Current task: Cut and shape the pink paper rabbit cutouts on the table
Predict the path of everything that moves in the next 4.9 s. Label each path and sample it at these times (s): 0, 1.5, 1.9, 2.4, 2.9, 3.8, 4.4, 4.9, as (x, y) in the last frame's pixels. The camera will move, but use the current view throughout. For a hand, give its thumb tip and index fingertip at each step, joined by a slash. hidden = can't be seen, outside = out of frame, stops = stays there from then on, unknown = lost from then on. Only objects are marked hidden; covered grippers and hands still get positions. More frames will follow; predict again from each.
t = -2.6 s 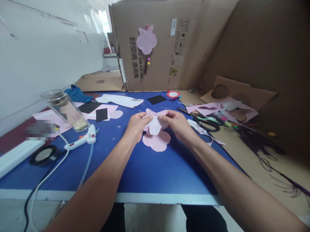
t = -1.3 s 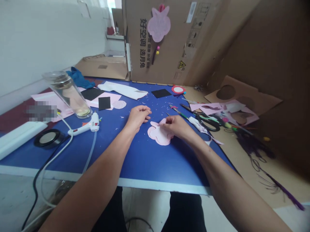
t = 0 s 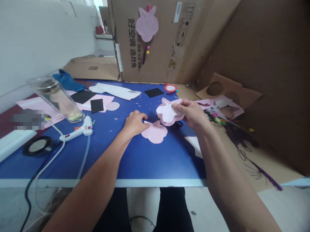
solid pink rabbit cutout: (155, 132) (155, 123) (156, 122) (158, 121) (157, 121) (157, 122) (155, 123) (153, 127)
small pale pink rabbit cutout: (168, 113) (158, 122) (158, 121) (159, 120) (159, 121) (159, 121) (157, 122) (153, 126)
hollow pink rabbit outline: (169, 112) (158, 121) (158, 121) (159, 120) (159, 121) (159, 121) (157, 122) (153, 126)
left hand: (149, 124)/(147, 120) (152, 114)/(148, 113) (149, 106)/(150, 108) (157, 114)/(159, 113) (157, 116)/(158, 114) (156, 114)/(157, 114) (154, 118)/(154, 115) (150, 119)/(150, 116)
right hand: (172, 105)/(172, 105) (161, 116)/(160, 116) (161, 114)/(162, 115) (162, 112)/(163, 114) (161, 114)/(162, 115) (161, 114)/(161, 115) (160, 115)/(161, 112) (163, 120)/(159, 115)

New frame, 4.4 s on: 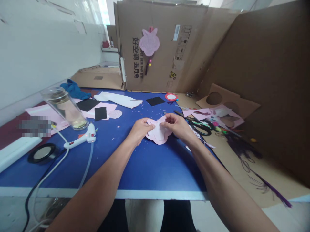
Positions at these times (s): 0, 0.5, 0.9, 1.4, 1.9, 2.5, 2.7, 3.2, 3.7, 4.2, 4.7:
small pale pink rabbit cutout: (159, 131) (156, 134) (155, 136) (158, 137) stops
hollow pink rabbit outline: (159, 131) (155, 135) (155, 136) (158, 137) stops
left hand: (156, 127)/(156, 123) (152, 128)/(152, 125) (147, 127)/(149, 125) (154, 136)/(158, 141) (153, 136)/(158, 140) (146, 127)/(152, 125) (148, 128)/(152, 127) (147, 129)/(151, 127) (147, 129)/(151, 127) (145, 128)/(150, 125) (148, 129)/(151, 126)
right hand: (162, 124)/(163, 121) (165, 128)/(161, 123) (162, 131)/(162, 131) (168, 131)/(164, 132) (167, 130)/(162, 129) (164, 129)/(156, 128) (163, 132)/(155, 131) (162, 131)/(156, 131) (159, 132)/(153, 132) (162, 129)/(155, 127) (171, 130)/(168, 130)

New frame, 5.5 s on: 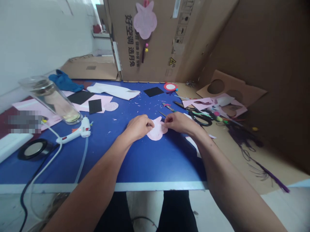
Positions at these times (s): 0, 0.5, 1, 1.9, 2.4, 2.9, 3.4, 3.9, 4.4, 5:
hollow pink rabbit outline: (156, 129) (157, 127) (158, 124) (162, 111) (159, 117) (166, 107) (167, 112) stops
left hand: (149, 127)/(154, 129) (150, 127)/(155, 129) (142, 114)/(144, 111) (146, 118)/(149, 113) (153, 113)/(153, 117) (149, 122)/(151, 117) (147, 125)/(152, 121) (147, 127)/(151, 120) (147, 127)/(150, 120) (143, 122)/(148, 119)
right hand: (166, 125)/(167, 127) (165, 123)/(165, 124) (162, 113)/(168, 114) (168, 104)/(169, 106) (176, 107)/(172, 109) (179, 100)/(178, 104) (179, 108)/(178, 109) (162, 130)/(161, 128) (163, 129)/(164, 130) (159, 123)/(160, 125)

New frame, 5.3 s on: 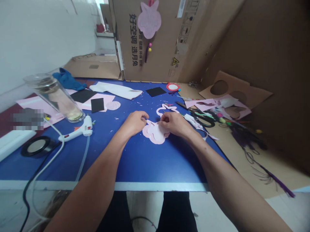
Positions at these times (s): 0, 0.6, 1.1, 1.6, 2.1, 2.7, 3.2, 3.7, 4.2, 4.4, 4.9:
left hand: (143, 120)/(149, 119) (143, 121)/(149, 120) (143, 121)/(149, 120) (144, 121)/(149, 120) (149, 128)/(151, 122) (148, 127)/(152, 121) (148, 127)/(152, 121) (145, 117)/(152, 115) (152, 121)/(161, 122) (156, 123)/(164, 122) (166, 139)/(166, 135)
right hand: (161, 123)/(162, 125) (160, 124)/(160, 125) (160, 125)/(160, 125) (161, 125)/(161, 126) (162, 126)/(161, 126) (162, 121)/(167, 121) (166, 119)/(169, 121) (167, 118)/(169, 119) (181, 111)/(179, 112) stops

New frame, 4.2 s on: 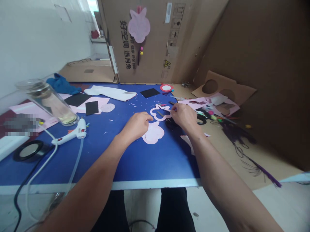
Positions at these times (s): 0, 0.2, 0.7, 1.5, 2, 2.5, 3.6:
left hand: (145, 121)/(154, 122) (149, 123)/(157, 122) (158, 138)/(159, 134) (150, 139)/(150, 141) (152, 142)/(151, 141) (154, 141)/(152, 141) (154, 141)/(154, 139)
right hand: (174, 111)/(172, 111) (173, 111)/(172, 111) (172, 111)/(171, 111) (170, 112)/(170, 113) (173, 111)/(172, 111) (170, 112)/(172, 112) (100, 154)/(95, 157)

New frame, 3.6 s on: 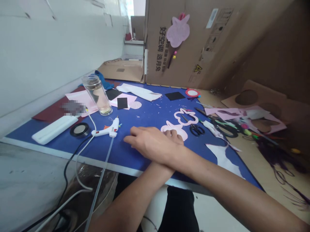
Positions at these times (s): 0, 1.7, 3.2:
right hand: (134, 142)/(128, 143) (164, 116)/(158, 113) (176, 125)/(179, 126)

